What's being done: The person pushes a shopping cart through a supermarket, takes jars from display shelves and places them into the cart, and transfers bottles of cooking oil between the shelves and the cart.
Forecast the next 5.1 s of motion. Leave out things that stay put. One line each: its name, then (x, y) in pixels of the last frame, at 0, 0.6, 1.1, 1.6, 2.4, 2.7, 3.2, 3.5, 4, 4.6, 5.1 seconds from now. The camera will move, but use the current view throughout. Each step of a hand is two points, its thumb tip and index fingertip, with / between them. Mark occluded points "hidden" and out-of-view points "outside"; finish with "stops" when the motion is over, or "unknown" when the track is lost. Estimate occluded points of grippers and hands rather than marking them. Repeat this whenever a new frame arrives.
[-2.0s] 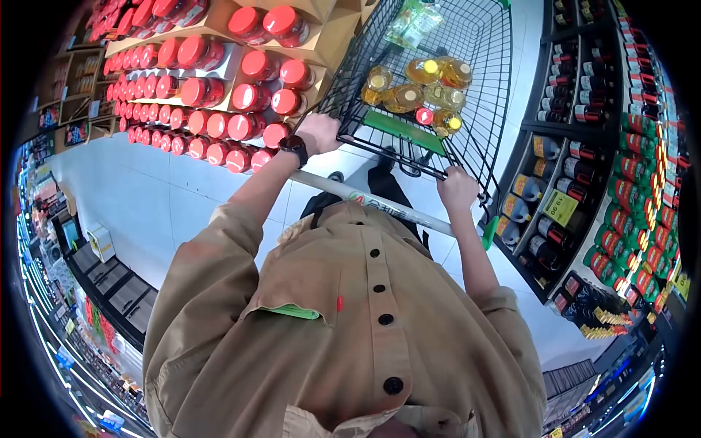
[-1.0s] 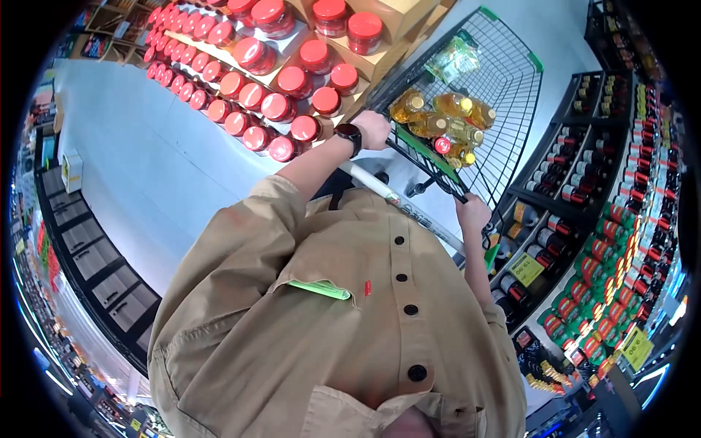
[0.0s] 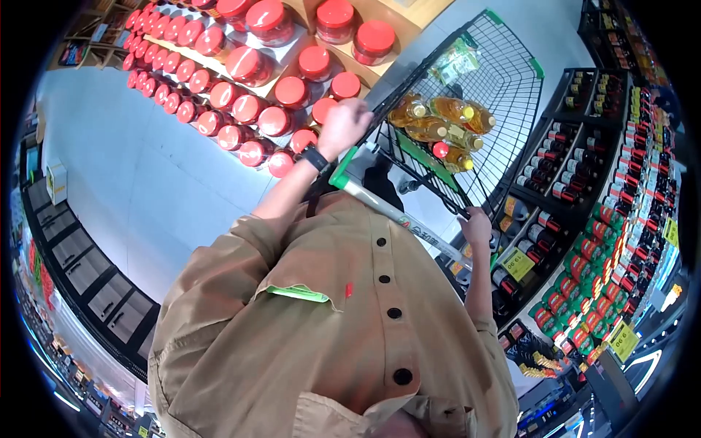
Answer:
red-lidded jar of chili sauce: (346, 88) (350, 84) (359, 84) (400, 119) (357, 145) (339, 140) (313, 142) (321, 150) (392, 170) (497, 184) (489, 148)
left hand: (370, 115)/(364, 108) (358, 98)/(341, 76) (358, 98)/(350, 70) (387, 118)/(380, 91) (344, 134)/(364, 113) (333, 132)/(338, 118) (348, 162)/(338, 112) (358, 172)/(349, 116) (389, 189)/(387, 134) (430, 193)/(452, 162) (424, 189)/(414, 166)
right hand: (460, 220)/(467, 210) (414, 152)/(418, 135) (394, 144)/(404, 120) (382, 162)/(410, 104) (400, 154)/(365, 130) (362, 159)/(365, 126) (327, 175)/(365, 114) (333, 183)/(372, 119) (388, 187)/(428, 127) (439, 199)/(466, 165) (459, 160)/(477, 150)

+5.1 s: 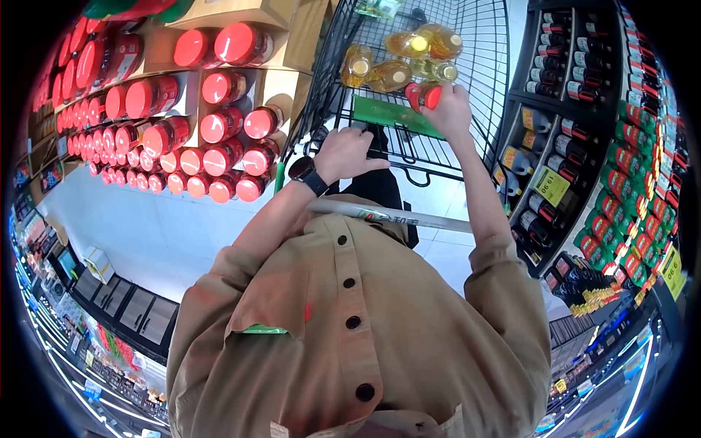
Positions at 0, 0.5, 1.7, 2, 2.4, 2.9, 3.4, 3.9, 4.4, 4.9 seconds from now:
black wire shopping cart with green trim: (416, 68) (415, 64) (434, 49) (440, 40) (448, 26) (452, 7) outside outside outside outside
red-lidded jar of chili sauce: (428, 96) (419, 91) outside stops
left hand: (383, 166)/(365, 142) (385, 166)/(366, 143) (399, 152)/(369, 135) (406, 140)/(378, 122) (417, 113)/(386, 99) (426, 79)/(393, 68) (401, 62)/(378, 51) (384, 41)/(376, 35) (377, 8)/(372, 7) outside
right hand: (424, 108)/(441, 87) (414, 99)/(425, 85) (448, 158)/(460, 158) (456, 150)/(463, 147) (463, 129)/(473, 127) (474, 103)/(483, 103) (471, 84)/(484, 85) (470, 65)/(481, 66) (469, 36)/(482, 36) (469, 10)/(481, 10)

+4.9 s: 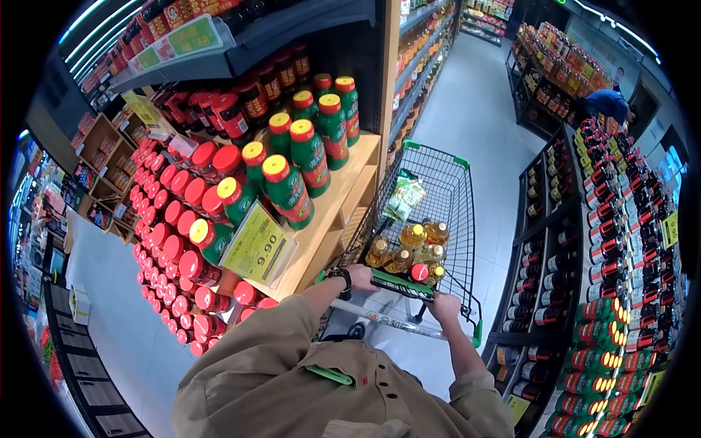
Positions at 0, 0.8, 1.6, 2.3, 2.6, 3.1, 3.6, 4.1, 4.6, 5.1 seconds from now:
black wire shopping cart with green trim: (419, 235) (437, 219) (457, 208) (458, 188) (457, 176) (455, 160) (452, 151) (457, 143) (460, 135) (457, 131)
left hand: (379, 291)/(363, 285) (401, 274)/(383, 266) (424, 257)/(406, 254) (429, 236)/(413, 233) (433, 222)/(414, 221) (437, 204)/(419, 204) (438, 191)/(420, 193) (441, 180)/(424, 182) (445, 169)/(430, 171) (448, 165)/(432, 167)
right hand: (426, 303)/(435, 301) (444, 286)/(451, 285) (462, 267)/(470, 268) (464, 247)/(474, 248) (467, 235)/(476, 235) (468, 218)/(478, 219) (470, 205)/(477, 205) (473, 194)/(479, 193) (475, 183)/(481, 181) (477, 182)/(481, 178)

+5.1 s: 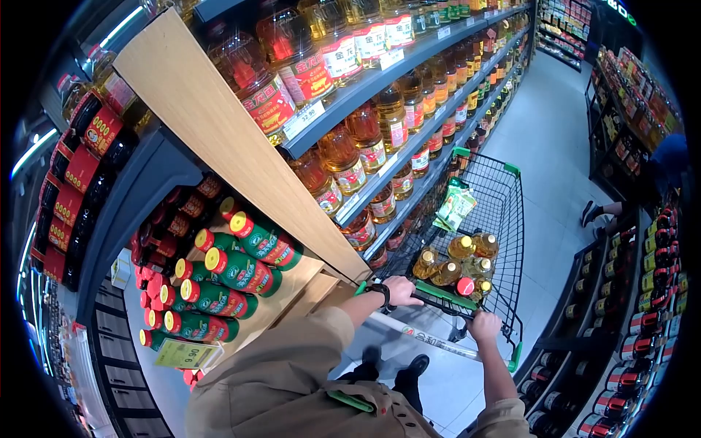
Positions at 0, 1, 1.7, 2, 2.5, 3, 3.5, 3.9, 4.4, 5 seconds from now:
black wire shopping cart with green trim: (467, 243) (467, 245) (471, 248) (472, 248) (474, 248) (476, 248) (473, 244) (472, 233) (473, 229) (468, 228)
left hand: (423, 303)/(405, 296) (422, 302)/(409, 294) (423, 298)/(412, 289) (424, 296)/(412, 288) (425, 296)/(413, 287) (426, 295)/(412, 287) (426, 291)/(413, 283) (431, 284)/(416, 277) (434, 279)/(417, 272) (434, 278)/(418, 271)
right hand: (468, 322)/(477, 318) (469, 318)/(477, 317) (469, 316)/(478, 315) (469, 314)/(479, 314) (471, 314)/(480, 313) (472, 312)/(480, 313) (473, 308)/(481, 307) (474, 301)/(483, 300) stops

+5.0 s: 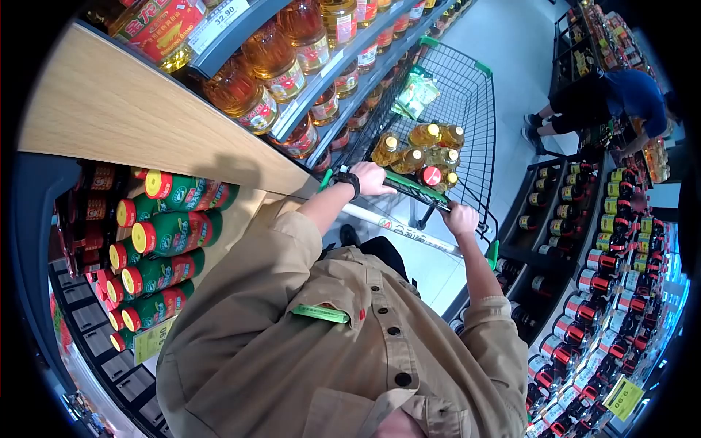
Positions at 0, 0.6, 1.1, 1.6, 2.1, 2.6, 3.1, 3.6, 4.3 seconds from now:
black wire shopping cart with green trim: (432, 136) (444, 128) (463, 117) (473, 107) (475, 98) (466, 81) (463, 75) (468, 73) (475, 79)
left hand: (395, 193)/(375, 184) (406, 181)/(387, 172) (424, 161)/(408, 152) (435, 148)/(417, 141) (438, 140)/(420, 133) (439, 122)/(422, 115) (441, 115)/(422, 109) stops
right hand: (440, 211)/(449, 210) (450, 200)/(459, 199) (466, 180)/(474, 180) (476, 166)/(484, 166) (476, 158)/(485, 159) (476, 143)/(484, 143) (476, 136)/(485, 138) (480, 132)/(489, 133) (482, 133)/(493, 135)

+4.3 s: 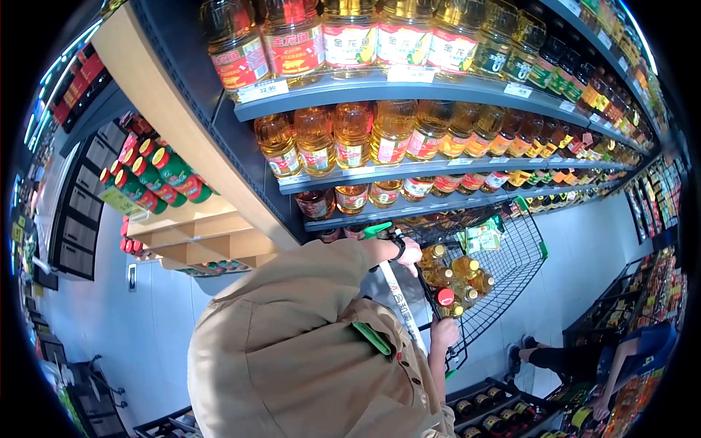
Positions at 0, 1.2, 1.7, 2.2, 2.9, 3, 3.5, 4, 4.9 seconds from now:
black wire shopping cart with green trim: (471, 269) (481, 274) (485, 275) (485, 274) (490, 270) (492, 268) (503, 253) (512, 239) (511, 229)
right hand: (434, 316)/(443, 326) (434, 320)/(441, 329) (436, 322)/(442, 330) (436, 321)/(441, 329) (442, 320)/(448, 326) (444, 318)/(450, 324) (460, 304)/(466, 309) (479, 288)/(484, 291) (489, 283)/(493, 286)

